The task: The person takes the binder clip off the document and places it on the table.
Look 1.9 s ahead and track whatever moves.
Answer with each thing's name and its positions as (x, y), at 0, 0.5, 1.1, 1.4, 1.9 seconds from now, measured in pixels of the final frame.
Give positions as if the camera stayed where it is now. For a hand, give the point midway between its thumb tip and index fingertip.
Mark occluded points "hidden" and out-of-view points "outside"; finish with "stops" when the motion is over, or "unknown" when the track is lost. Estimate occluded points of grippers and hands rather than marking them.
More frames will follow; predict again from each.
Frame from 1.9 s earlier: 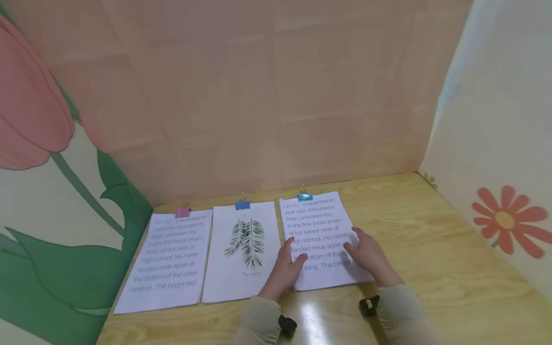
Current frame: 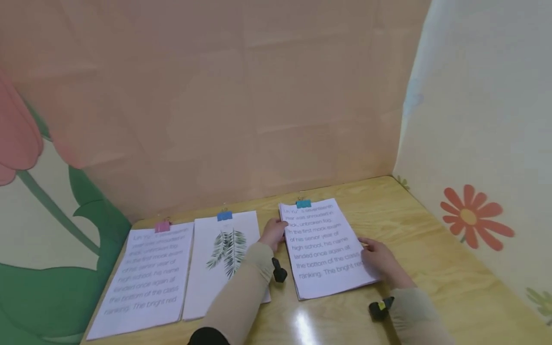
left hand: (296, 221) (289, 217) (290, 213) (289, 212) (293, 210)
right hand: (373, 246) (366, 249) (368, 248) (365, 234) (326, 191)

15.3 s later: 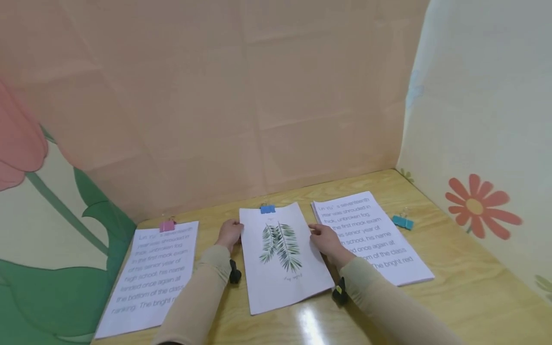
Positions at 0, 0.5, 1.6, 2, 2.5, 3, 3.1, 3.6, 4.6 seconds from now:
right hand: (321, 232) (324, 230) (322, 230) (321, 214) (300, 196) (285, 191) stops

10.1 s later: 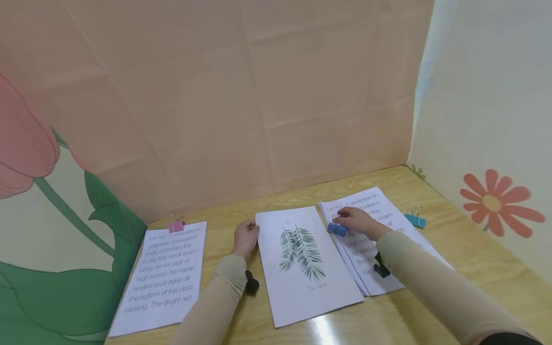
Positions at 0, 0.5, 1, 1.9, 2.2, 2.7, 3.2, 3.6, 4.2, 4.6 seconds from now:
left hand: (268, 225) (268, 225) (269, 226) (266, 224) (263, 224) (256, 224) (250, 224) (245, 223) (229, 227) (225, 226)
right hand: (347, 217) (347, 218) (346, 219) (346, 219) (345, 216) (346, 203) (337, 199) (327, 200) (306, 215) (293, 222)

